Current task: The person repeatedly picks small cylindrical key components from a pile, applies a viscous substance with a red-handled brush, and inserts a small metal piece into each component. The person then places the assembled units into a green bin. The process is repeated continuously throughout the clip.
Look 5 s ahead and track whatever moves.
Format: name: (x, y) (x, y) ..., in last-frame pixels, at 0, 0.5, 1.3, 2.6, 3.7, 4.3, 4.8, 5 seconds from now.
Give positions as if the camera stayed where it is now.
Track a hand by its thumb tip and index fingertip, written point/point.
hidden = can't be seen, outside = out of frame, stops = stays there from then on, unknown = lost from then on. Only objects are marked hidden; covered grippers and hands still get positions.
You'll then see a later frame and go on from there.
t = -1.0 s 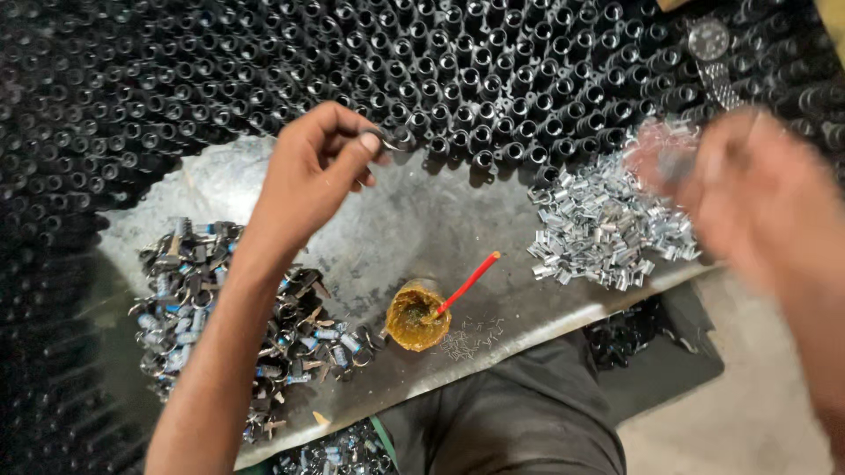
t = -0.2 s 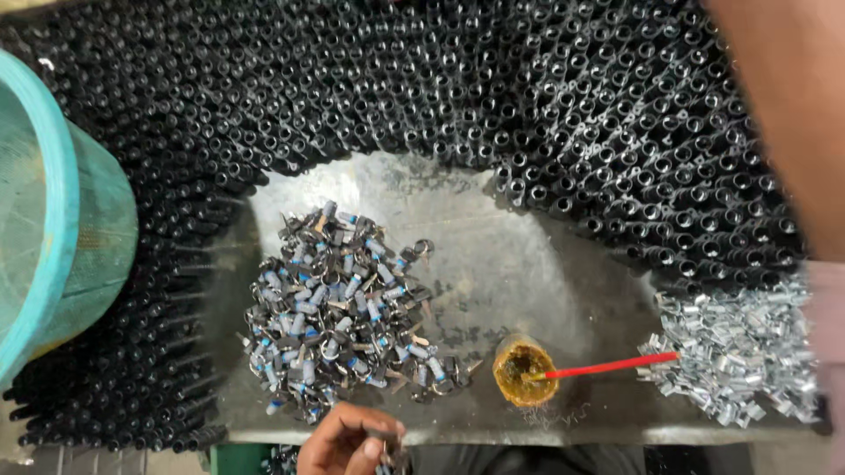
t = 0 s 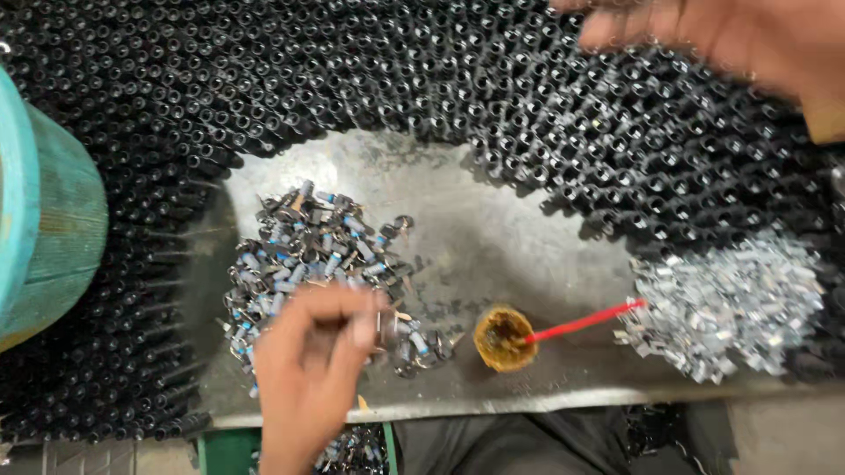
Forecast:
grey-blue lock cylinder with key: hidden hidden hidden (384, 366) (449, 414) (453, 415) (448, 408) (449, 410)
left hand: (363, 328)/(361, 313) (430, 307)/(417, 256) (331, 356)/(264, 349) (395, 369)/(377, 355) (439, 420)/(453, 408) stops
right hand: (601, 6)/(580, 11) outside/(816, 112) (590, 469)/(585, 449) (461, 451)/(467, 442) (462, 423)/(463, 416) (461, 421)/(465, 413) (459, 416)/(465, 405) (463, 418)/(465, 405)

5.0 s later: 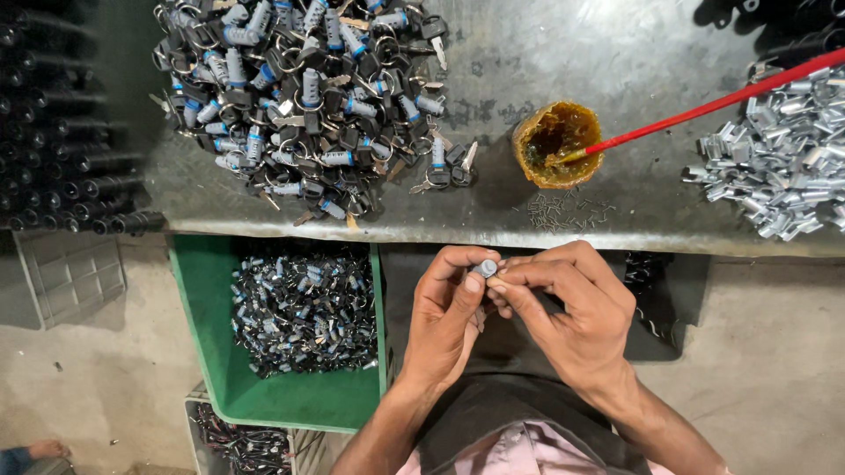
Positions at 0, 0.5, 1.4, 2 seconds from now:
red-handled brush: (704, 108) (704, 108) (740, 214) (725, 161)
grey-blue lock cylinder with key: (487, 270) (497, 286) (522, 209) hidden
left hand: (475, 277)/(489, 261) (481, 281)/(507, 277) (498, 222)/(511, 211) (410, 256)/(395, 256)
right hand: (504, 283)/(512, 268) (511, 296)/(537, 270) (738, 210)/(741, 201) (567, 250)/(564, 217)

